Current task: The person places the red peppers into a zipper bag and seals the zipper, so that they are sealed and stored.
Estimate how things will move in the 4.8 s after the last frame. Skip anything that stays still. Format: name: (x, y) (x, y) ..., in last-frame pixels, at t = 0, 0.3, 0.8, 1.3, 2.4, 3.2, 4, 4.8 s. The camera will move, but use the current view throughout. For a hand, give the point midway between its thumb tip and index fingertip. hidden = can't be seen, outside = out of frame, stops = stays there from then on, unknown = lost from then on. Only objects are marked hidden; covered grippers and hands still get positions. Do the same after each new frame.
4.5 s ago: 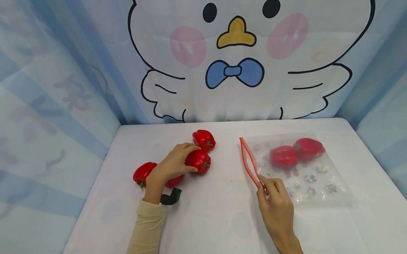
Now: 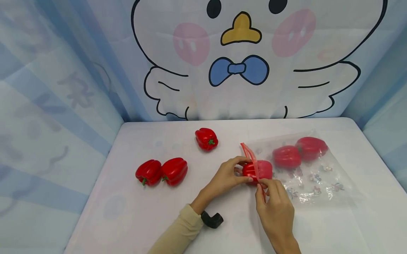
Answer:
red bell pepper: (258, 171) (257, 169) (261, 172) (264, 174) (270, 174) stops
left hand: (252, 169) (252, 166) (257, 169) (258, 173) (261, 173) (251, 170) (218, 163) (184, 162)

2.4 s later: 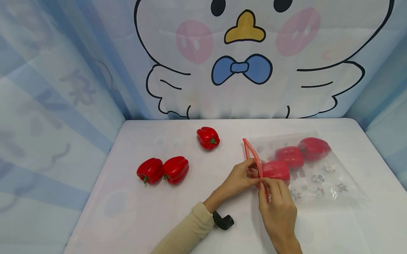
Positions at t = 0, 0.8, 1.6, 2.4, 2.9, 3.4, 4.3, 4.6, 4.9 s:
red bell pepper: (176, 170) (176, 170) (176, 170) (176, 170) (178, 167) (193, 167) (224, 160) (234, 159) (242, 157)
left hand: (262, 173) (253, 170) (220, 162) (185, 161) (185, 161) (196, 158) (222, 150) (230, 149) (237, 147)
right hand: (264, 181) (263, 181) (264, 182) (268, 179) (273, 177) (274, 178) (267, 172) (265, 168) (266, 169)

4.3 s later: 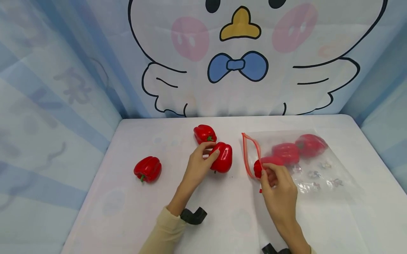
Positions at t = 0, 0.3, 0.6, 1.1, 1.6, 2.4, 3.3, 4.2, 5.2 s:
red bell pepper: (269, 166) (269, 166) (269, 166) (269, 166) (272, 162) (280, 167) (293, 173) (300, 174) (300, 174)
red bell pepper: (221, 157) (231, 156) (239, 155) (244, 153) (248, 156) (256, 162) (264, 166) (269, 167) (269, 164)
left hand: (219, 148) (227, 146) (234, 144) (241, 143) (245, 147) (251, 157) (259, 163) (263, 165) (255, 162)

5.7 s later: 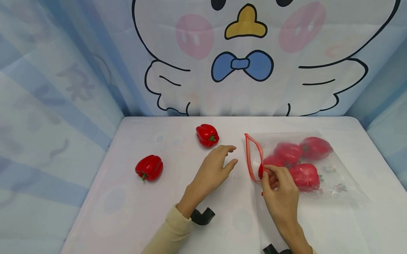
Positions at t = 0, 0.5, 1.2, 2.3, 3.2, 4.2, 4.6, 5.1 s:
red bell pepper: (149, 168) (149, 168) (149, 168) (153, 168) (156, 164) (193, 159) (215, 157) (233, 153)
left hand: (237, 155) (205, 144) (177, 142) (156, 157) (158, 154) (193, 149) (212, 148) (229, 145)

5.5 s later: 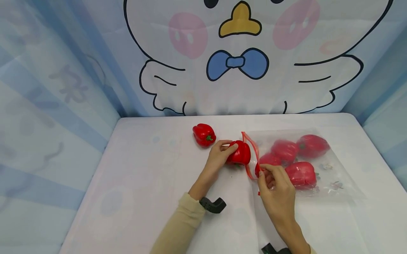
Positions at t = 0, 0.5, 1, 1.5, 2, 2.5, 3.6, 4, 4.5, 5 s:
red bell pepper: (238, 153) (244, 153) (248, 155) (251, 155) (255, 151) (260, 150) stops
left hand: (235, 144) (241, 144) (245, 147) (245, 154) (248, 153) (252, 153) (228, 136) (219, 134) (216, 137) (213, 138)

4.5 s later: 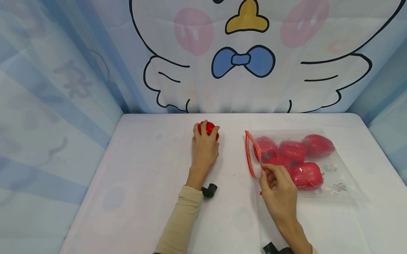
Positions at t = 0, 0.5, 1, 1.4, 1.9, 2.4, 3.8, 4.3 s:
red bell pepper: (307, 176) (307, 176) (307, 176) (307, 176) (307, 176) (307, 176) (321, 174) (321, 174)
red bell pepper: (279, 165) (279, 165) (279, 165) (279, 165) (279, 165) (279, 165) (293, 172) (293, 172)
red bell pepper: (208, 132) (207, 132) (214, 133) (224, 135) (234, 147) (245, 160) (262, 169) (262, 169)
left hand: (219, 135) (216, 136) (219, 129) (221, 128) (229, 138) (241, 150) (256, 159) (253, 163)

